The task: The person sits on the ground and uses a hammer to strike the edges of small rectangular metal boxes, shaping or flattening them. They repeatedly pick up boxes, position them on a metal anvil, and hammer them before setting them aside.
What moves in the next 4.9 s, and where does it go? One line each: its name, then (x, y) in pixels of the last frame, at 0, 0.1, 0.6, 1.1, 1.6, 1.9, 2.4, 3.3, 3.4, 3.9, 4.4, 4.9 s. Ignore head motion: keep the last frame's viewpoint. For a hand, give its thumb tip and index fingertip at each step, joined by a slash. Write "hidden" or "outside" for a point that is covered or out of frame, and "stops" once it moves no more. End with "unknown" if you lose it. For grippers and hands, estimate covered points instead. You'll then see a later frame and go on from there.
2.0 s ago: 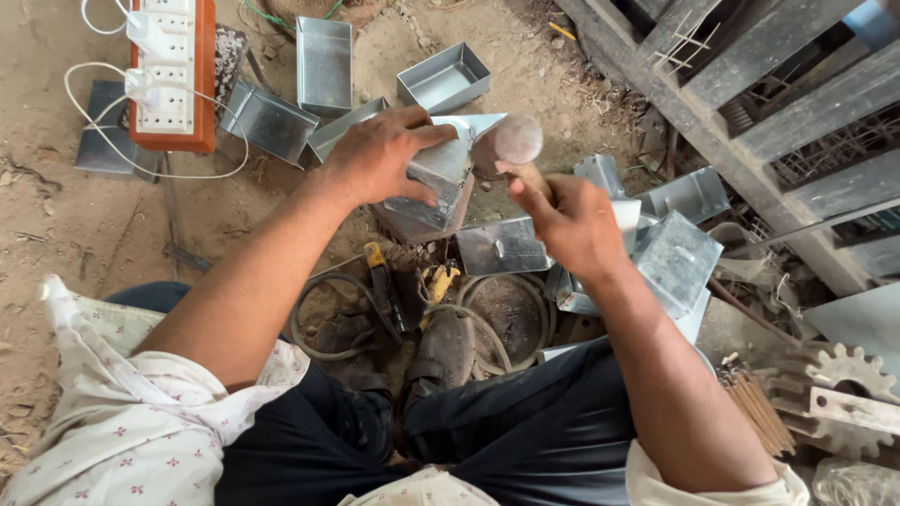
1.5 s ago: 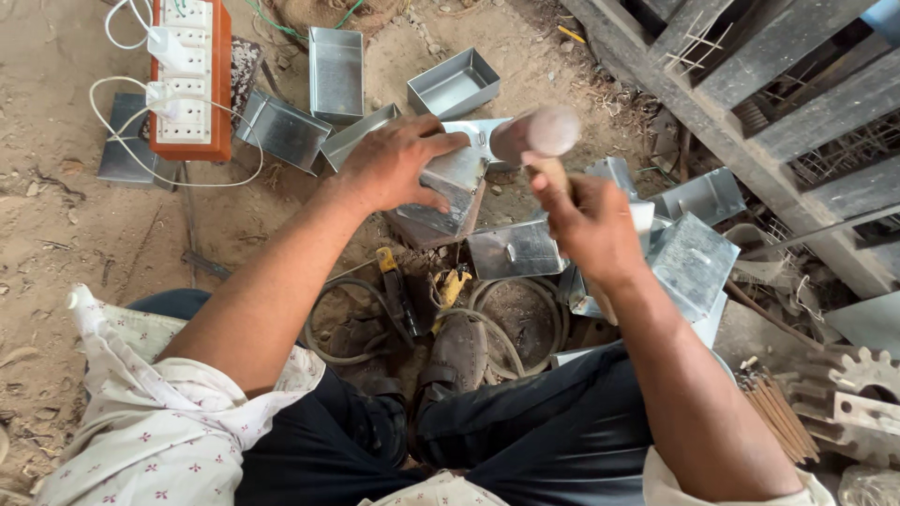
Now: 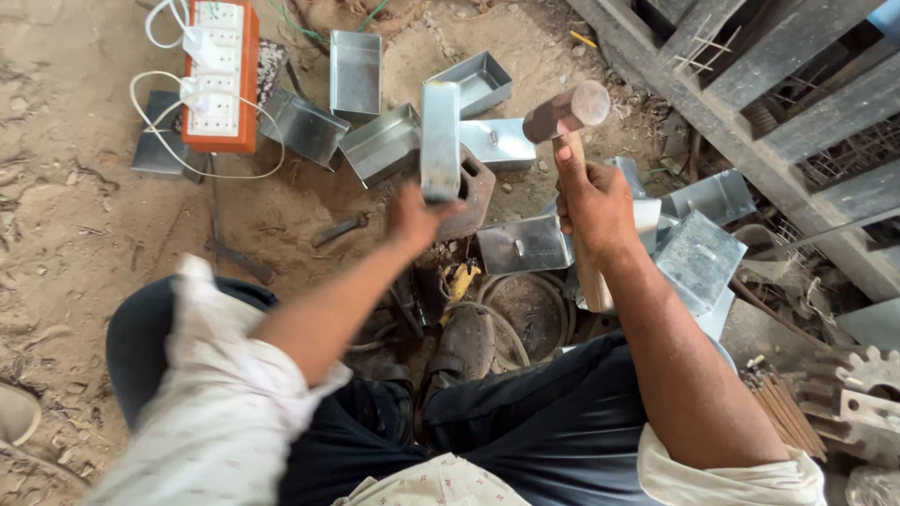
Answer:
wooden-handled hammer: (572, 157) (567, 159) (525, 210) (511, 209) (514, 216) (511, 209) (507, 227) (509, 223) (508, 216) (493, 228) stops
welded rectangular metal box: (440, 142) (432, 157) (433, 161) (424, 155) (428, 156) stops
left hand: (465, 205)/(449, 192) (464, 214)/(450, 206) (466, 219)/(461, 199) (467, 214)/(460, 201) (468, 214)/(459, 204) (464, 210)/(462, 202) (465, 212)/(459, 200) (468, 217)/(467, 207) (468, 216)/(465, 207) (468, 220)/(465, 213) (465, 222)/(464, 210) (464, 227)/(467, 215)
right hand: (563, 145)/(561, 194) (560, 148)/(555, 191) (512, 212)/(521, 246) (499, 216)/(511, 240) (497, 222)/(503, 232) (497, 207)/(504, 230) (486, 221)/(498, 233) (482, 216)/(502, 229) (486, 214)/(498, 237) (474, 233)/(489, 245) (478, 224)/(491, 244) (477, 232)/(503, 251)

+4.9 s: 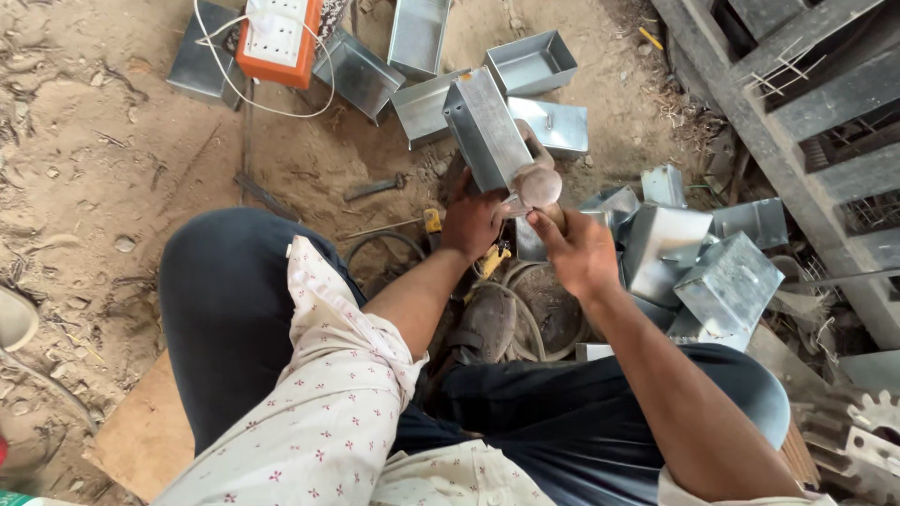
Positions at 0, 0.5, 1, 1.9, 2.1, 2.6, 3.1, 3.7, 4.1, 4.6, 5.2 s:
wooden-handled hammer: (550, 216) (557, 219) (549, 215) (554, 226) (566, 217) (583, 222) (569, 223) (557, 220) (553, 221) (571, 215) (561, 206)
right hand: (531, 220)/(549, 243) (537, 215)/(540, 234) (532, 211)/(545, 229) (536, 224)/(541, 234) (549, 214)/(546, 237) (562, 216)/(564, 231) (548, 213)/(558, 225) (541, 216)/(544, 237) (541, 216)/(547, 240) (552, 209)/(559, 235) (544, 209)/(552, 236)

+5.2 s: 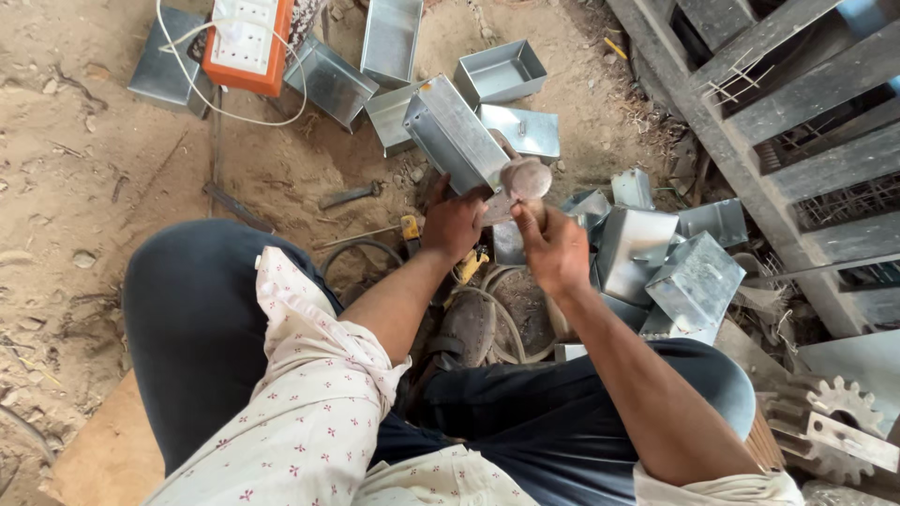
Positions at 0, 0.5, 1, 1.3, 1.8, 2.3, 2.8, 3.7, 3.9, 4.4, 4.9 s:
wooden-handled hammer: (534, 211) (551, 217) (547, 198) (547, 202) (538, 260) (529, 246) (532, 264) (512, 286) (506, 290) (519, 266) (519, 272)
welded rectangular metal box: (454, 138) (463, 145) (456, 132) (453, 135) (452, 144) (502, 147) (517, 166) (477, 159) (422, 111) (412, 111) (426, 98)
left hand: (486, 210)/(494, 194) (485, 211)/(493, 193) (482, 208)/(491, 193) (480, 206)/(489, 191) (503, 188)/(481, 184) (501, 126)/(502, 121) (517, 134)/(527, 128) (479, 142)/(482, 141) (429, 102)/(421, 92) (418, 107)/(422, 95) (428, 132)/(436, 111)
right hand: (518, 215)/(527, 240) (535, 206)/(537, 232) (537, 195)/(531, 220) (533, 194)/(535, 229) (523, 244)/(523, 259) (512, 239)/(513, 251) (514, 241)/(507, 255) (501, 259)/(492, 263) (491, 267)/(490, 278) (500, 250)/(499, 259) (505, 260)/(502, 264)

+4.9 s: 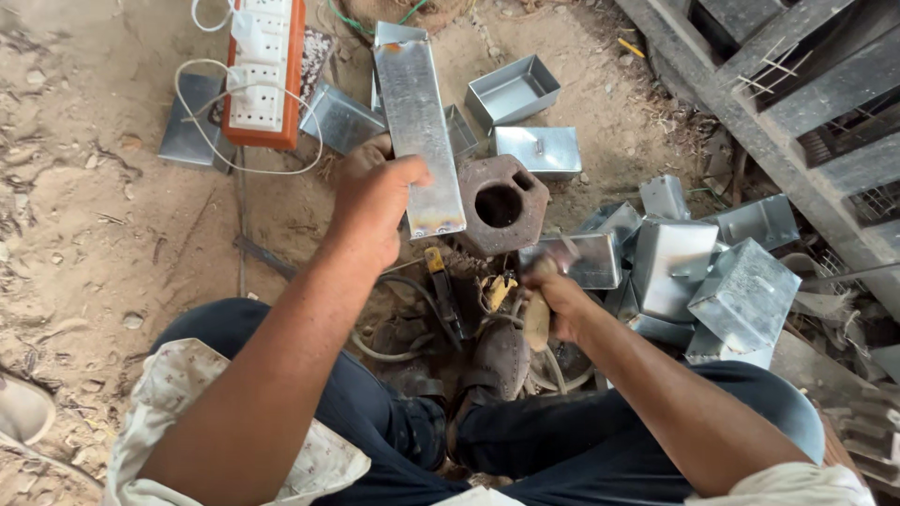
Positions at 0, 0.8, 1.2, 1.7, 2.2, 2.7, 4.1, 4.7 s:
wooden-handled hammer: (540, 291) (534, 281) (549, 291) (551, 266) (627, 233) (584, 234) (552, 236) (568, 225)
welded rectangular metal box: (418, 138) (417, 167) (437, 151) (457, 205) (455, 205) (455, 199) (455, 201) (459, 206)
left hand: (424, 172)/(430, 149) (427, 168)/(418, 144) (455, 193)/(413, 133) (457, 234)/(471, 181) (475, 248)/(495, 187) (486, 245)/(489, 179) stops
right hand: (524, 279)/(521, 283) (517, 278)/(515, 282) (535, 276)/(532, 280) (537, 259)/(534, 262) (598, 231)/(594, 229) (582, 234)/(558, 253) (561, 209)/(538, 243) (572, 192)/(552, 241)

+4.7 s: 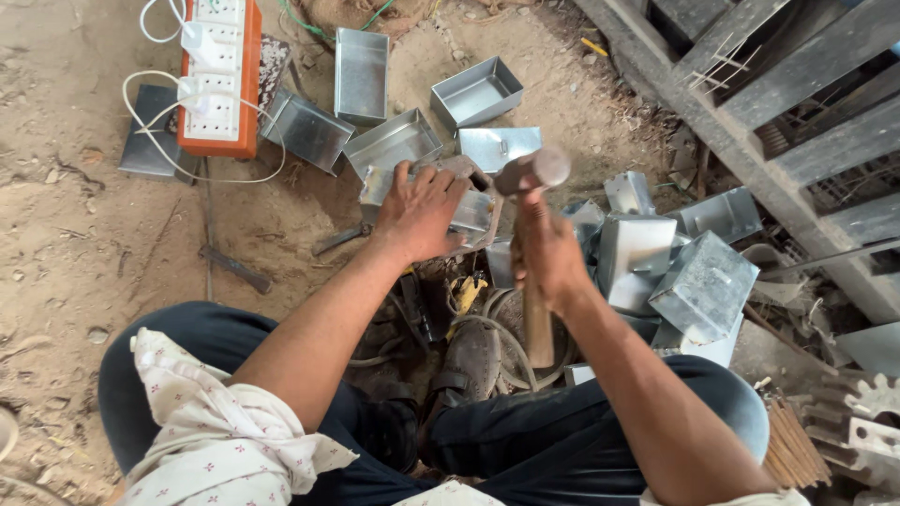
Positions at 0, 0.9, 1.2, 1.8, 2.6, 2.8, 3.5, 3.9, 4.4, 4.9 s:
wooden-handled hammer: (533, 222) (524, 284) (523, 287) (520, 269) (567, 229) (556, 225) (554, 219) (539, 225) (531, 226) (544, 220)
welded rectangular metal box: (430, 205) (507, 171) (502, 170) (455, 173) (445, 163) stops
left hand: (457, 246)/(459, 179) (504, 208)/(496, 151) (494, 216)/(490, 148) (473, 179)/(463, 164) (473, 210)/(465, 203) (472, 210)/(464, 204) (473, 212)/(463, 203) (470, 214)/(465, 202) (470, 214)/(466, 202) (474, 210)/(462, 218)
right hand: (535, 190)/(518, 238) (508, 231)/(507, 265) (508, 236)/(505, 263) (508, 229)/(506, 262) (552, 210)/(538, 240) (542, 207)/(531, 238) (539, 201)/(527, 235) (530, 200)/(517, 236) (521, 206)/(510, 245) (538, 201)/(523, 236)

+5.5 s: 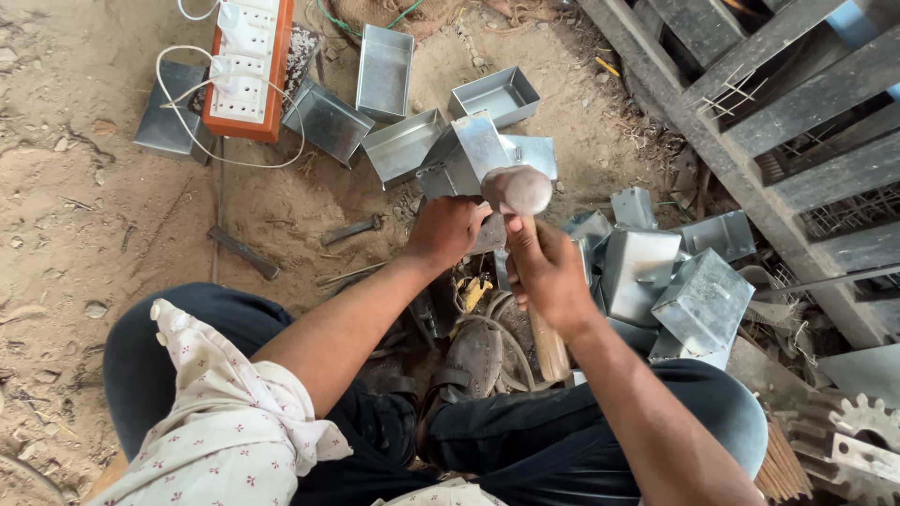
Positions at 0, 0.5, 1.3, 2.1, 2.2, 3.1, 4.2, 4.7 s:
wooden-handled hammer: (529, 242) (519, 242) (564, 237) (572, 236) (560, 233) (543, 241) stops
welded rectangular metal box: (464, 159) (463, 159) (456, 214) stops
left hand: (484, 208)/(482, 209) (480, 208)/(479, 214) (475, 182)/(447, 201) (477, 195)/(470, 185) (481, 197)/(467, 193) (463, 245)/(470, 192) (469, 244)/(477, 195) (468, 244)/(477, 196)
right hand: (516, 220)/(508, 254) (498, 232)/(509, 254) (577, 204)/(549, 248) (572, 209)/(550, 249) (562, 210)/(541, 246) (511, 236)/(524, 257) stops

